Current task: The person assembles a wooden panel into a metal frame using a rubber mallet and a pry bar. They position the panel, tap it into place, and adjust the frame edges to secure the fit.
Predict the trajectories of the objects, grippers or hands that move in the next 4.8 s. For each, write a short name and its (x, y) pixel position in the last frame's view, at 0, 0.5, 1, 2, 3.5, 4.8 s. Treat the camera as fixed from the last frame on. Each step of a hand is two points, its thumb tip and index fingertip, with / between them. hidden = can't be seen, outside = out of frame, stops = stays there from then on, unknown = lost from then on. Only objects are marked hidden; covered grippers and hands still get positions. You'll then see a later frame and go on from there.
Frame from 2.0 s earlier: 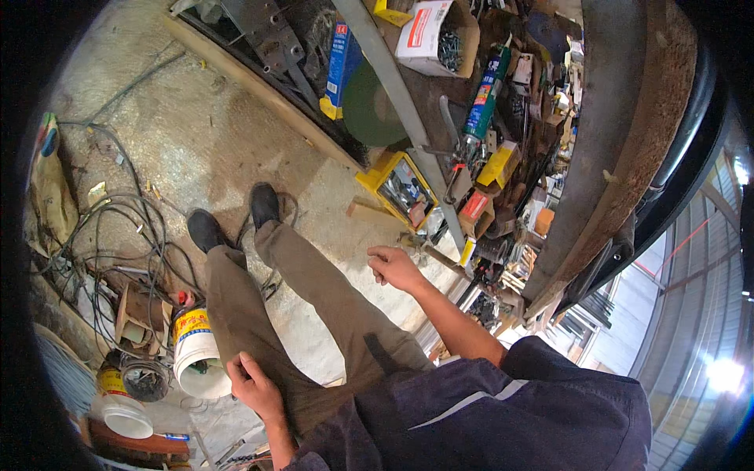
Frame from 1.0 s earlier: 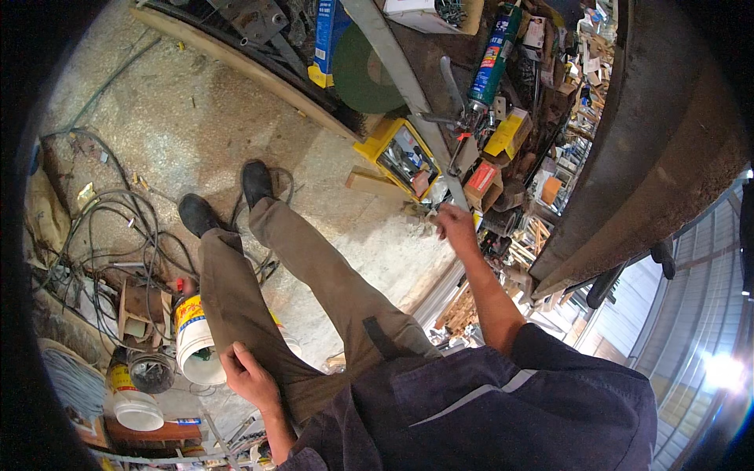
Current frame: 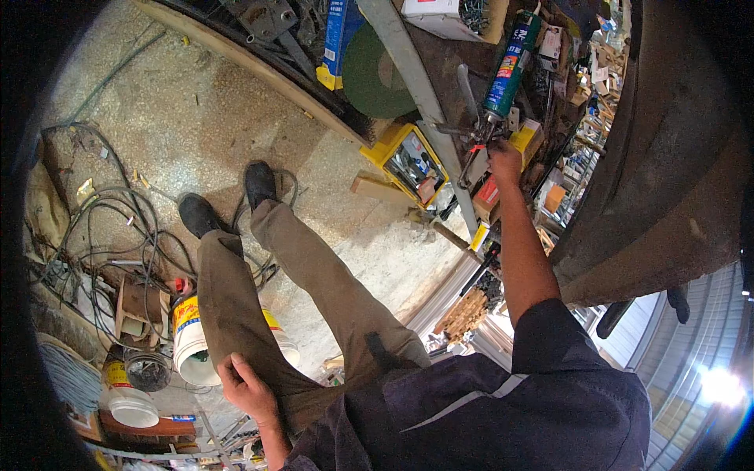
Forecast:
small thin metal rod (tool bit): hidden hidden (468, 143) (327, 238) hidden hidden
left hand: (234, 357)/(234, 356) (237, 358)/(239, 359) (248, 346)/(250, 350) (241, 325)/(243, 318) (372, 348)/(371, 343) unknown
right hand: (491, 142)/(492, 140) (501, 126)/(509, 117) (469, 140)/(468, 134) (343, 260)/(349, 251) (369, 188)/(350, 177) (441, 281)/(431, 271)

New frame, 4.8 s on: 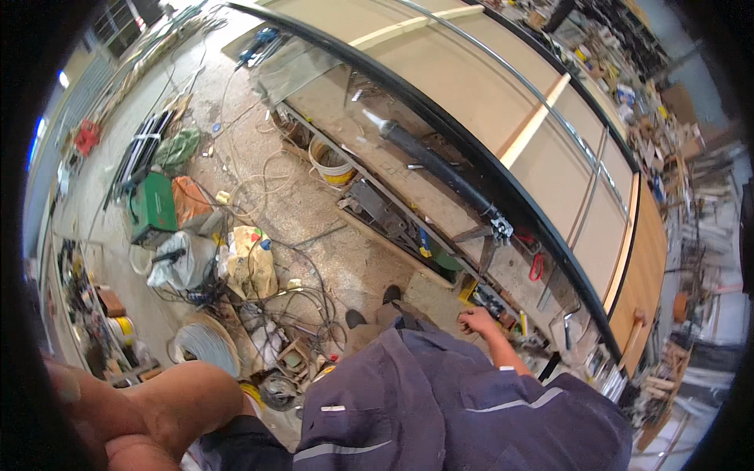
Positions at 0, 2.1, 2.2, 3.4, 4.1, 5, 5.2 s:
small thin metal rod (tool bit): hidden hidden hidden (386, 359) (389, 332) (382, 304) (383, 302)
right hand: (459, 318)/(458, 318) (409, 379)/(406, 377) (409, 381)/(406, 380) (387, 357)/(384, 355) (392, 332)/(390, 327) (386, 309)/(384, 303) (387, 307)/(385, 302)

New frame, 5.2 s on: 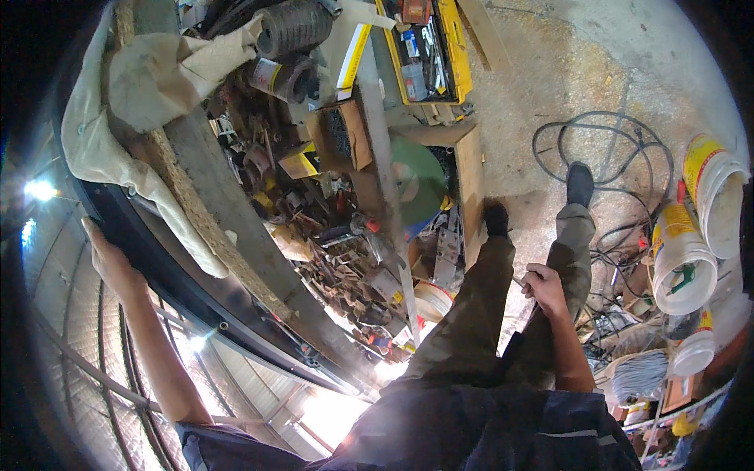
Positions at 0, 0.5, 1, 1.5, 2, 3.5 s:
small thin metal rod (tool bit): (520, 283) (519, 288) (579, 273) hidden hidden hidden
left hand: (88, 222)/(104, 215) (88, 218)/(106, 208) (103, 209)/(114, 196) (100, 197)/(112, 182) (103, 196)/(121, 182) (363, 409)/(373, 395)
right hand: (525, 275)/(524, 268) (529, 270)/(525, 264) (574, 276)/(566, 268) unknown

